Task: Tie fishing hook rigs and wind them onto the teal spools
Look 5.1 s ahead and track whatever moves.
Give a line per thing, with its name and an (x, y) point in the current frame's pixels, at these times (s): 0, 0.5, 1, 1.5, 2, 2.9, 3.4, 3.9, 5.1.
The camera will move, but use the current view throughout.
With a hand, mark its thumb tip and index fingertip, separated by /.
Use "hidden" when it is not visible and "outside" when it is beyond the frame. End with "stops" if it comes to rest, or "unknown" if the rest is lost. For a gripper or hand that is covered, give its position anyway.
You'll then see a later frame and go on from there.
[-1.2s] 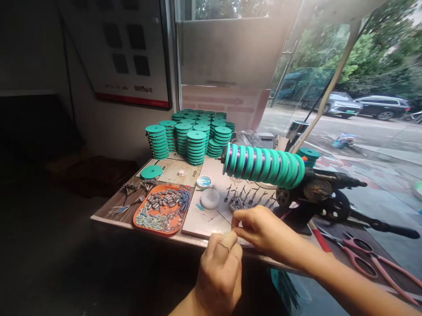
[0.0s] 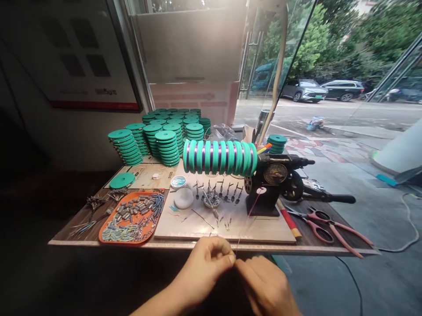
pink fishing line rig: (235, 257) (217, 252) (215, 236) (217, 235) (229, 263) (230, 258) (227, 254) (200, 240) (221, 261)
left hand: (238, 259)/(232, 264) (225, 251)/(219, 261) (214, 245)/(219, 252) (215, 250)/(226, 250) (232, 263)/(228, 265) (236, 258)/(232, 263) (219, 258)/(226, 266) (208, 257)/(217, 256) (220, 264)/(218, 273)
right hand: (244, 275)/(234, 275) (213, 240)/(217, 250) (215, 227)/(218, 237) (214, 222)/(215, 229) (237, 281)/(228, 280) (228, 266)/(224, 270) (236, 293)/(238, 308) (189, 229)/(193, 235) (223, 297)/(229, 309)

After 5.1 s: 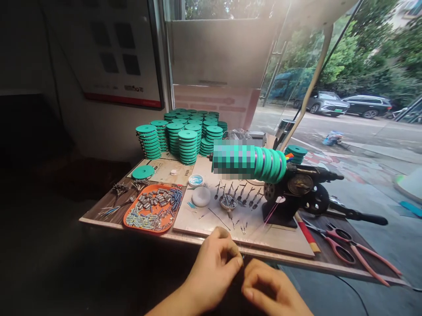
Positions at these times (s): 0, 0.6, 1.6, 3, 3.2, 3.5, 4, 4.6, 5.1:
pink fishing line rig: (243, 258) (228, 240) (230, 243) (234, 256) (231, 251) (215, 234) (235, 249) (215, 235) (234, 251)
left hand: (242, 260)/(241, 268) (227, 250)/(234, 257) (227, 247)/(227, 251) (233, 259)/(231, 263) (223, 256)/(232, 260) (219, 252)/(231, 251) (234, 252)/(229, 255) (218, 253)/(231, 250) (235, 257)/(229, 256)
right hand: (245, 291)/(250, 304) (225, 229)/(221, 232) (228, 236)/(220, 234) (228, 276)/(230, 288) unknown

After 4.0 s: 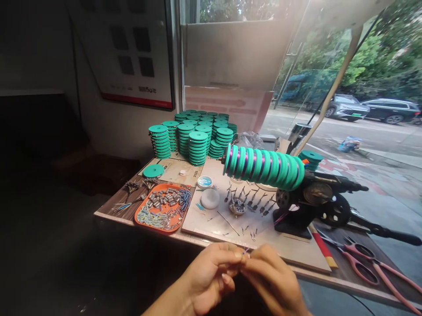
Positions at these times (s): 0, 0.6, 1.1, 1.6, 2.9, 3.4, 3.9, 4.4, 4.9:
pink fishing line rig: (245, 254) (225, 238) (244, 255) (235, 253) (250, 266) (253, 268) (254, 269) (257, 273) (260, 272)
left hand: (244, 257)/(239, 259) (228, 257)/(241, 254) (245, 261)/(239, 260) (230, 262)/(241, 260) (249, 268)/(249, 278) (254, 270)/(251, 279) (256, 270)/(253, 280) (259, 274)/(256, 284) (259, 279)/(260, 283)
right hand: (244, 269)/(238, 270) (217, 230)/(220, 233) (246, 275)/(237, 273) (236, 262)/(236, 273) (250, 301)/(257, 314) (274, 277)/(271, 280) (283, 279)/(277, 276) (270, 290)/(265, 293) (271, 276)/(269, 277)

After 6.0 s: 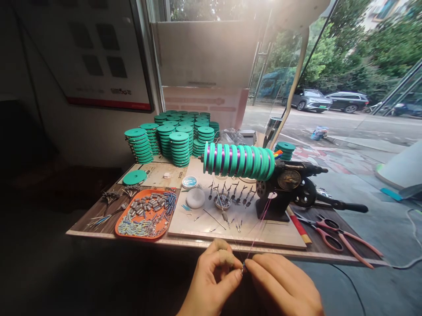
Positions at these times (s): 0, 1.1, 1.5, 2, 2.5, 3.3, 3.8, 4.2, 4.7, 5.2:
pink fishing line rig: (243, 267) (243, 265) (243, 264) (243, 265) (240, 266) (239, 263) (240, 264) (239, 264) (241, 250) (203, 251)
left hand: (244, 272)/(245, 276) (245, 273)/(244, 276) (244, 269)/(243, 276) (238, 278)/(243, 276) (234, 282)/(242, 274) (244, 269)/(242, 271) (246, 267)/(241, 267) (235, 260)/(239, 266) (244, 254)/(240, 261) (202, 257)/(190, 264)
right hand: (259, 278)/(247, 269) (263, 280)/(248, 268) (256, 275)/(245, 271) (247, 260)/(247, 266) (246, 263)/(243, 272) (244, 263)/(240, 273) (236, 278)/(230, 285) (242, 274)/(245, 292) (260, 250)/(253, 254) (218, 228)/(214, 228)

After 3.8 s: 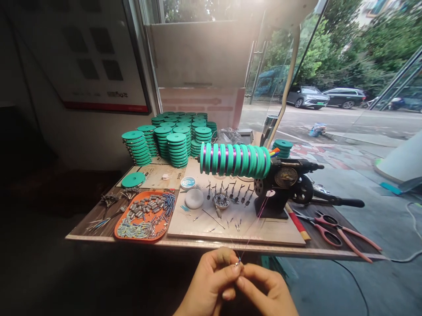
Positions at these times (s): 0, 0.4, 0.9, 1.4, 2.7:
pink fishing line rig: (238, 262) (239, 263) (241, 250) (211, 248) (215, 241)
left hand: (244, 266)/(239, 266) (233, 259)/(237, 265) (241, 252)/(238, 260) (200, 258)/(188, 264) (193, 234)/(195, 239)
right hand: (234, 277)/(229, 284) (240, 272)/(244, 290) (257, 248)/(251, 253) (216, 228)/(212, 228) (215, 247)/(213, 255)

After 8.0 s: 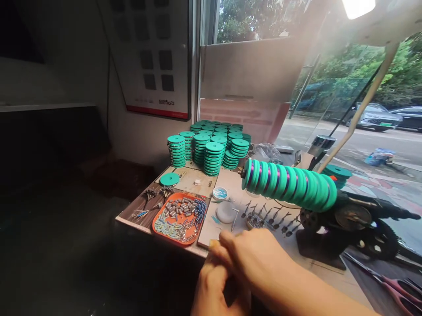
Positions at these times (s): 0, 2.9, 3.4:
left hand: (241, 287)/(246, 291) (222, 301)/(218, 307) (220, 292)/(221, 299)

